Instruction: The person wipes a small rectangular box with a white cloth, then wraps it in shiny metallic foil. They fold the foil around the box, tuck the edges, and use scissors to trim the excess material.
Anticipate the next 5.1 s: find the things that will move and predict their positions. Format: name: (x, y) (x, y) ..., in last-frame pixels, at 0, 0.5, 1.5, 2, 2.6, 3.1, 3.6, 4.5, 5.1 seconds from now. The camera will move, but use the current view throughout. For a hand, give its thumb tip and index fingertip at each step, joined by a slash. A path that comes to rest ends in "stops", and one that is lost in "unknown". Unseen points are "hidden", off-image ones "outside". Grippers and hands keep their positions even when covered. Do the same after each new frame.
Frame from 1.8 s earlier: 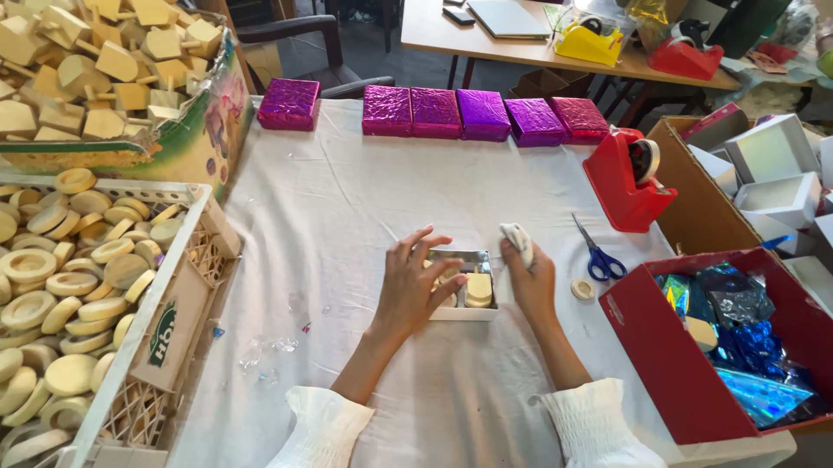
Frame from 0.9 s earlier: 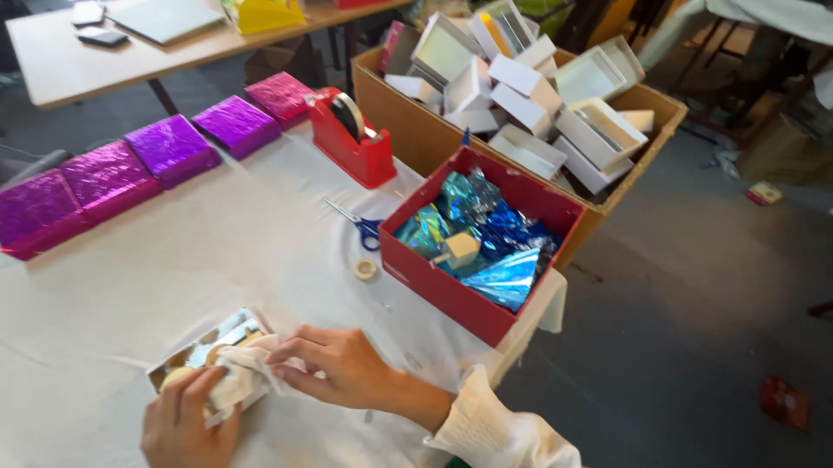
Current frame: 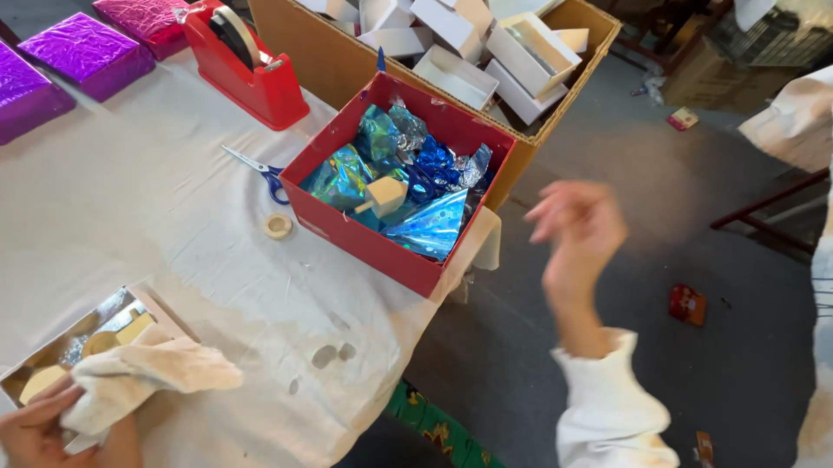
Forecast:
white cloth: (143, 376) (290, 361) (296, 364) (300, 361) (297, 365) (296, 361) (292, 359) (298, 368) (286, 362)
orange and red printed box lid: hidden hidden hidden hidden hidden hidden hidden outside (198, 273)
left hand: (137, 386)/(83, 392) (284, 388)/(278, 357) (287, 388)/(283, 359) (293, 380)/(288, 359) (287, 378)/(285, 361) (283, 381)/(281, 358) (285, 377)/(279, 353) (291, 391)/(288, 363) (319, 388)/(290, 357)
right hand: (561, 200)/(561, 193) (553, 55)/(559, 41) (526, 97)/(533, 53) (474, 107)/(467, 96) (498, 127)/(495, 113) (494, 128)/(496, 88) (494, 118)/(499, 116) outside (196, 222)/(188, 242)

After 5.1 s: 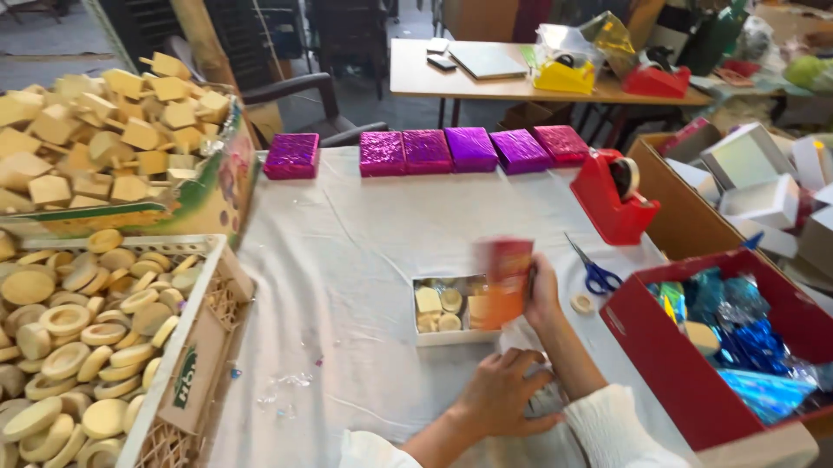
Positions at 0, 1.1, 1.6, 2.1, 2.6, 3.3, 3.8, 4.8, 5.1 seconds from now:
white cloth: (544, 380) (517, 380) (517, 380) (517, 380) (517, 380) (517, 380) (517, 380) (514, 382) (470, 262)
small white box of wooden pieces: (453, 311) (453, 311) (459, 339) (462, 341) (465, 340) (480, 340) hidden hidden hidden
orange and red printed box lid: (502, 281) (458, 299) (459, 303) stops
left hand: (557, 419)/(547, 379) (439, 305)/(412, 264) (434, 303)/(420, 264) (430, 304)/(413, 275) (444, 319)/(425, 269) (464, 344)/(462, 309) (461, 346)/(460, 313) (453, 349)/(437, 281) (456, 347)/(432, 276)
right hand: (526, 251)/(513, 259) (490, 276)/(492, 264) (489, 278)/(487, 274) (492, 286)/(485, 265) (488, 287)/(480, 274) (484, 286)/(478, 276) (482, 290)/(478, 277) (522, 405)/(514, 391) (473, 253)/(478, 242)

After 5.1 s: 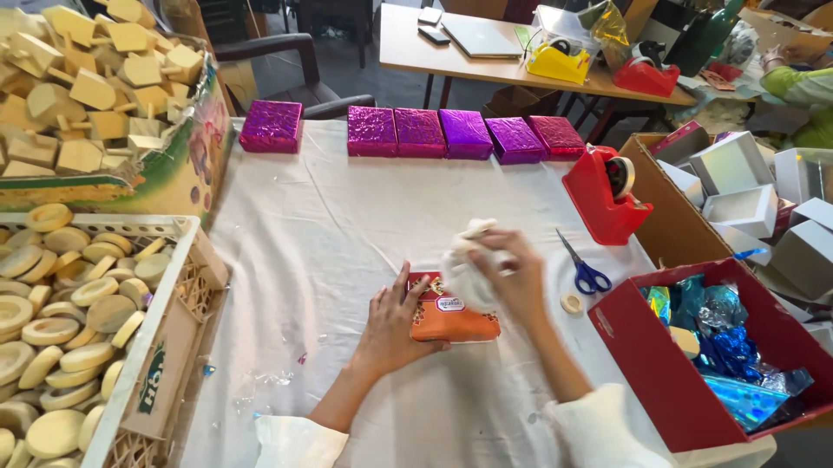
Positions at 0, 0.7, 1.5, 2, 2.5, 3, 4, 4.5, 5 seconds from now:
white cloth: (471, 264) (430, 285) (465, 293) (438, 284) (417, 290) (453, 289) (424, 295) (435, 329) (435, 329)
orange and red printed box lid: (452, 307) (467, 301) (437, 304) (431, 302) (464, 301) (435, 304) (456, 309) stops
left hand: (449, 350)/(426, 275) (419, 330)/(409, 268) (443, 346)/(392, 264) (432, 331)/(390, 262) (430, 330)/(389, 264) (442, 345)/(393, 264) (406, 432)/(365, 348) unknown
right hand: (473, 254)/(478, 242) (423, 322)/(415, 287) (459, 288)/(456, 274) (446, 322)/(426, 284) (405, 307)/(411, 267) (446, 303)/(463, 263) (416, 290)/(430, 254) (349, 295)/(360, 254) (236, 412)/(223, 365)

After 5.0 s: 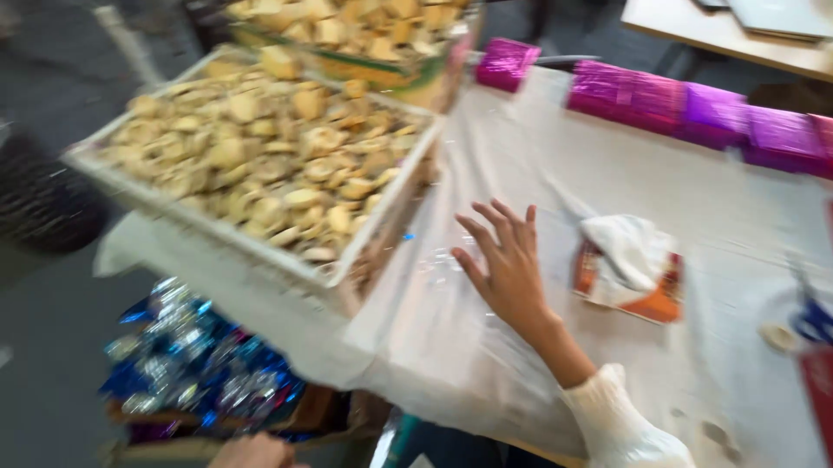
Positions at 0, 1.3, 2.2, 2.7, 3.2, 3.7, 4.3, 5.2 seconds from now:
light blue and silver foil sheet: hidden (260, 329) (224, 329) (242, 408) (585, 302) (641, 259) (644, 241) (653, 253)
left hand: outside/(278, 465) (264, 356)/(249, 360) (195, 328)/(209, 322) (197, 398)/(174, 385) (577, 263)/(548, 251) (612, 219)/(613, 213) (665, 254)/(662, 223) (564, 193)/(566, 192)
right hand: (453, 253)/(460, 215) (283, 348)/(272, 327) (298, 377)/(310, 328) (306, 450)/(300, 411) (609, 287)/(648, 262) (686, 245)/(689, 235) (684, 245)/(690, 245) (709, 251)/(706, 244)

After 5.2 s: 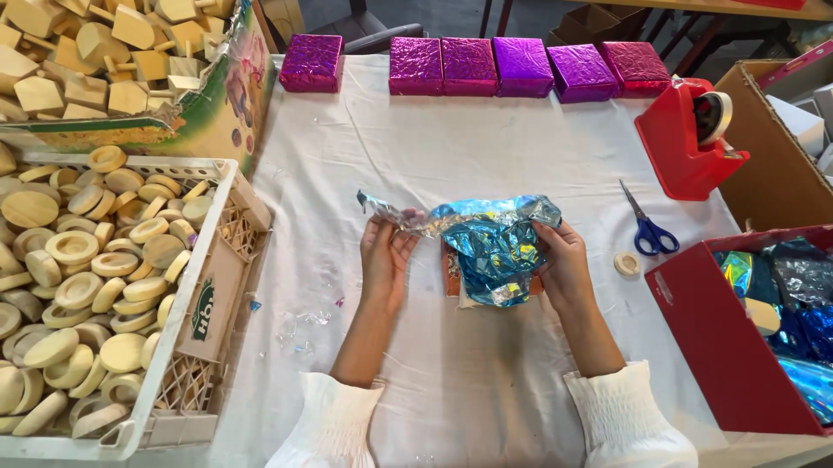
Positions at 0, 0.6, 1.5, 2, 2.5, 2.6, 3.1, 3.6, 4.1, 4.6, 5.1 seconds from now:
light blue and silver foil sheet: (492, 246) (499, 291) (483, 251) (482, 254) (480, 247) (482, 236) (473, 255) (461, 261) (465, 251) (466, 267) (461, 260)
left hand: (389, 215)/(393, 211) (499, 272)/(477, 240) (471, 253)/(461, 228) (470, 268)/(449, 256) (464, 257)/(458, 235) (457, 247)/(446, 204) (459, 244)/(430, 202) (415, 231)/(415, 225) (437, 238)/(405, 247) (420, 227)/(396, 244) (410, 224)/(392, 243)
right hand: (537, 224)/(533, 217) (523, 233)/(535, 222) (499, 259)/(519, 205) (534, 231)/(528, 225) (521, 238)/(522, 207) (527, 239)/(522, 212) (524, 244)/(515, 222) (512, 247)/(510, 234) (512, 237)/(516, 231) (505, 240)/(516, 236) (511, 237)/(523, 231)

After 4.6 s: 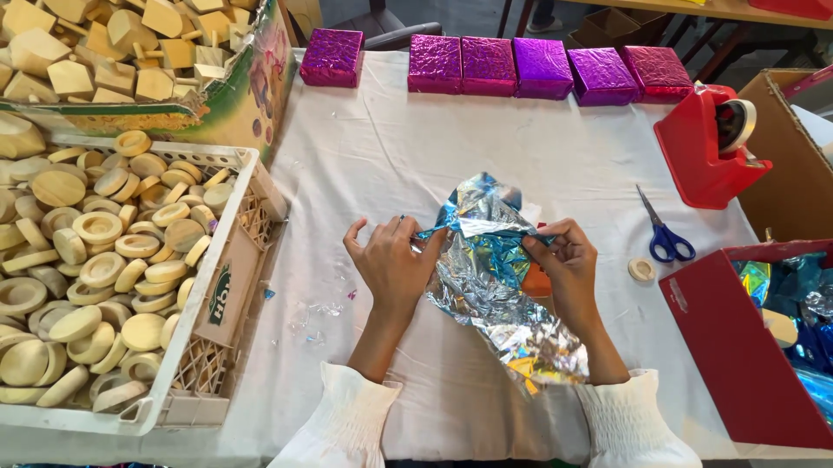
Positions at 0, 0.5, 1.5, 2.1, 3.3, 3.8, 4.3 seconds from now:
light blue and silver foil sheet: (489, 266) (484, 259) (222, 434) outside outside outside outside
left hand: (442, 225)/(418, 241) (433, 221)/(414, 239) (246, 428)/(220, 394) outside outside outside/(154, 467) outside
right hand: (527, 242)/(538, 238) (533, 239)/(546, 234) (337, 394)/(332, 356) outside outside outside/(229, 443) outside/(213, 454)

